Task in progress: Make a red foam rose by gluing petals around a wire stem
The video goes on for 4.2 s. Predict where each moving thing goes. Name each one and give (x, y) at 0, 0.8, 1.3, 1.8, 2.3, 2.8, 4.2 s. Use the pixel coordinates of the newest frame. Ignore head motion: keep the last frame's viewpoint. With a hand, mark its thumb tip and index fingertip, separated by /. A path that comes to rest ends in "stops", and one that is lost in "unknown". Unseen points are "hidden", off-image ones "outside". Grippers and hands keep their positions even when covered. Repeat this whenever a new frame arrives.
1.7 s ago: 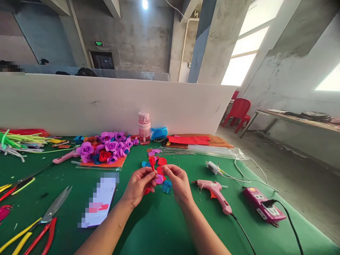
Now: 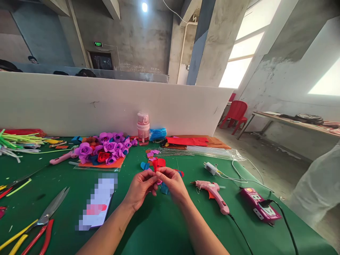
red foam rosebud on wire stem: (155, 165) (153, 164) (152, 164) (153, 157) (133, 165) (137, 170) (141, 167)
red foam petal: (161, 164) (170, 163) (170, 165) (164, 166) (169, 166) (167, 164) (171, 168)
right hand: (158, 172)/(157, 173) (175, 166)/(166, 163) (177, 163)/(167, 164) (169, 165)/(163, 168) (172, 160)/(167, 160) (167, 164)/(165, 166) (171, 165)/(167, 162)

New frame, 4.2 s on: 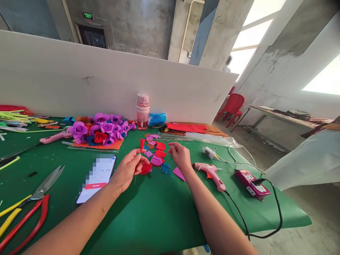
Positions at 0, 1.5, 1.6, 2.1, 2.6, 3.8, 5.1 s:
red foam rosebud on wire stem: (142, 145) (140, 149) (137, 148) (140, 147) (141, 147) (154, 158) hidden
red foam petal: (171, 150) (161, 150) (161, 149) (147, 164) (145, 167) (159, 177) (156, 189)
pink hot glue gun: (210, 171) (210, 171) (210, 171) (210, 171) (210, 171) (208, 167) (179, 188)
left hand: (145, 154)/(146, 153) (150, 157)/(150, 155) (148, 154)/(147, 157) (151, 156)/(148, 161) (150, 158)/(147, 163) (163, 177)/(156, 176) (157, 183)/(153, 188)
right hand: (171, 147)/(167, 144) (164, 148)/(163, 151) (163, 146)/(162, 150) (147, 159)/(151, 164) (150, 162)/(153, 165) (214, 176)/(217, 174) (185, 195)/(177, 184)

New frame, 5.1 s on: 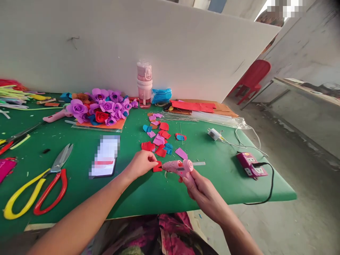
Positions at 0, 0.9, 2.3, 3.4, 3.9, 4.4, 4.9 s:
pink hot glue gun: (180, 168) (174, 169) (175, 169) (176, 170) (177, 170) (181, 168) (190, 164)
right hand: (184, 177)/(178, 166) (178, 180)/(171, 170) (180, 179)/(173, 172) (181, 181)/(175, 172) (182, 180)/(175, 173) (186, 178)/(179, 171) (197, 168)/(193, 180)

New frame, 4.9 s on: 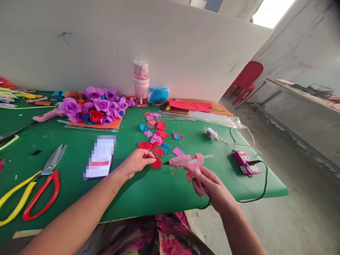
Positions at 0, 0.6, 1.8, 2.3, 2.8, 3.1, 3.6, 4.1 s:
red foam rosebud on wire stem: (154, 147) (150, 139) (149, 122) (156, 123) (158, 125) (158, 127) (160, 130) (161, 130)
red foam petal: (156, 164) (157, 156) (155, 138) (165, 129) (166, 126) stops
pink hot glue gun: (188, 164) (203, 145) stops
left hand: (159, 161)/(154, 161) (156, 154)/(152, 154) (158, 135)/(153, 137) (156, 130)/(154, 135) (163, 136)/(162, 137) (163, 137)/(161, 138) stops
right hand: (195, 167)/(191, 179) (205, 146)/(204, 150) unknown

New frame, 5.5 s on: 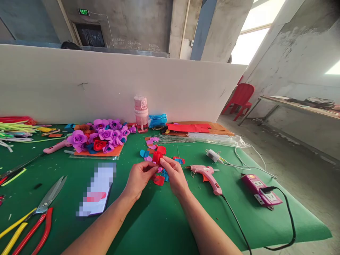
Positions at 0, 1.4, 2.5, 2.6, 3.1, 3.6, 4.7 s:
red foam petal: (160, 152) (160, 152) (153, 156) stops
left hand: (163, 166)/(160, 167) (158, 163)/(158, 161) (153, 161)/(155, 159) (154, 161)/(155, 158) (155, 161)/(154, 160) (154, 161)/(152, 161) (157, 162)/(156, 163)
right hand: (160, 159)/(154, 163) (158, 161)/(159, 162) stops

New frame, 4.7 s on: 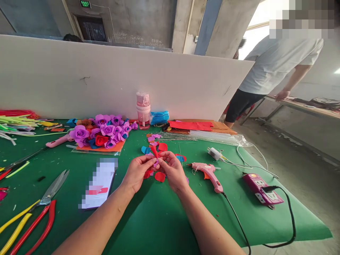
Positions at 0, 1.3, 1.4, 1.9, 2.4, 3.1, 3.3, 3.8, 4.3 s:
red foam rosebud on wire stem: (154, 152) (154, 151) (154, 151) (157, 154) (157, 154) (157, 154) (155, 153) (144, 146) (158, 155)
red foam petal: (155, 151) (155, 151) (155, 151) (158, 153) (159, 153) (158, 154) (155, 152) (145, 146) (159, 155)
left hand: (159, 159)/(158, 159) (158, 158)/(157, 159) (158, 158)/(157, 159) (161, 160)/(158, 161) (162, 160)/(158, 162) (162, 160)/(157, 163) (160, 159)/(156, 162) (153, 154)/(150, 156) (161, 162)/(159, 164)
right hand: (158, 158)/(161, 156) (166, 153)/(156, 155) (166, 154)/(156, 155) (159, 160)/(158, 158) (159, 159)/(159, 159) (160, 160)/(158, 160) (158, 162)/(155, 157) stops

